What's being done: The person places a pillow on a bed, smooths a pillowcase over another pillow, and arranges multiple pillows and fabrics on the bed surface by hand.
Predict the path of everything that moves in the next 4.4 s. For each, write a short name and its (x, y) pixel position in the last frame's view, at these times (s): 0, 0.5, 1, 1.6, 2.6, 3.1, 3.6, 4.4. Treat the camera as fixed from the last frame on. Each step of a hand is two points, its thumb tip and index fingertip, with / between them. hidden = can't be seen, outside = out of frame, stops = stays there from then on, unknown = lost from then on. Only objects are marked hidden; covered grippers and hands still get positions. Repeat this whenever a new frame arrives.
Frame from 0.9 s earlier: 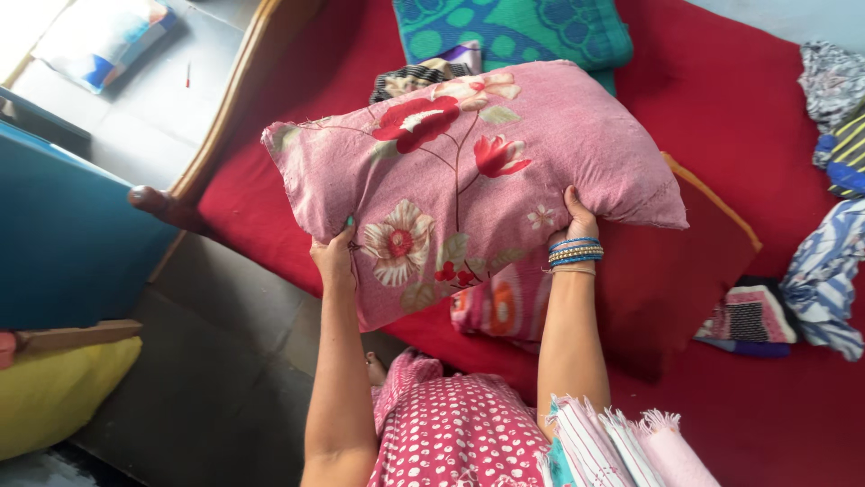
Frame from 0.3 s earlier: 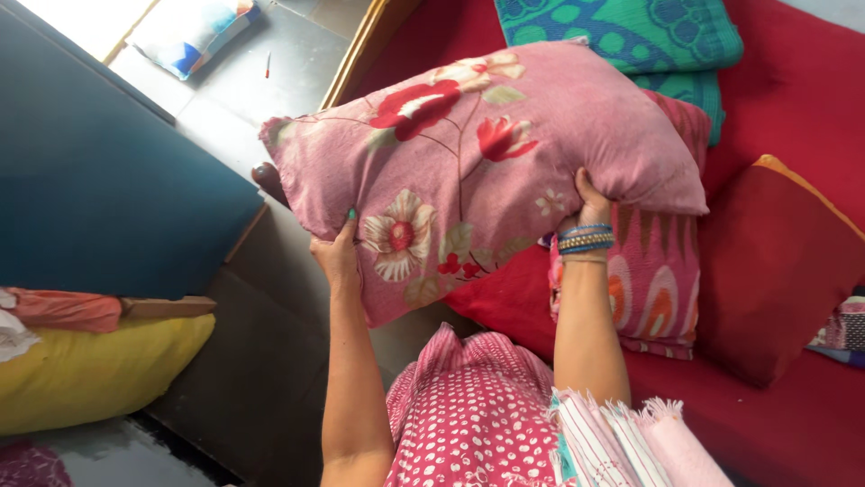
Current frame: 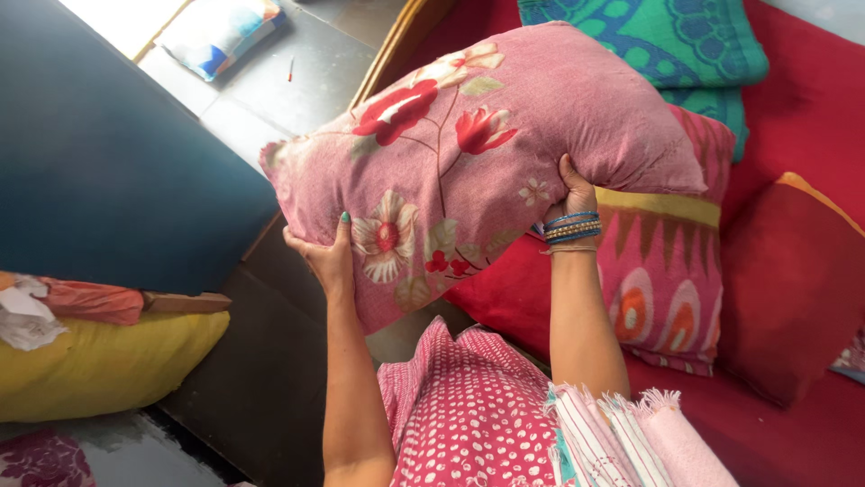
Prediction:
pink floral pillow: (457, 165) (398, 139) (390, 121) (383, 45) outside outside outside outside
left hand: (344, 214)/(280, 226) (308, 205)/(251, 192) (294, 177)/(240, 164) (288, 100)/(236, 86) outside outside outside outside
right hand: (564, 155)/(552, 146) (503, 119)/(494, 109) (497, 102)/(485, 96) (486, 26)/(475, 26) outside outside outside outside

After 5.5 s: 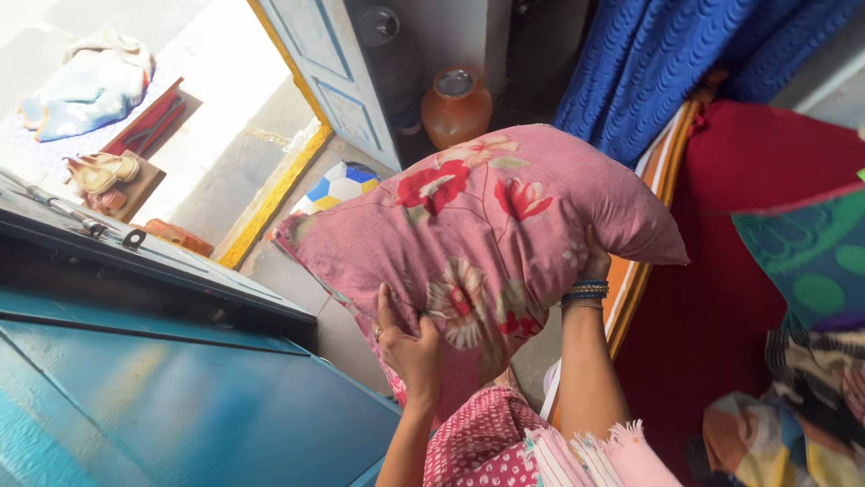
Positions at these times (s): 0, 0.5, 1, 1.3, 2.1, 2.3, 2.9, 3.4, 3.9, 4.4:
pink floral pillow: (480, 241) (465, 248) (453, 262) (423, 264) (306, 244) (297, 233) (277, 208) (256, 188) (267, 186) (239, 141)
left hand: (420, 316)/(380, 283) (396, 324)/(337, 328) (382, 329)/(358, 334) (352, 337)/(331, 346) (255, 261)/(228, 260) (249, 245)/(218, 246) (243, 216)/(211, 219) (232, 204)/(212, 198) (233, 222)/(213, 221) (241, 181)/(233, 177)
right hand: (590, 225)/(569, 212) (556, 205)/(539, 195) (531, 209)/(516, 211) (497, 204)/(485, 202) (386, 198)/(382, 208) (376, 192)/(373, 198) (362, 181)/(365, 187) (340, 173)/(341, 176) (320, 205)/(328, 200) (300, 155)/(308, 155)

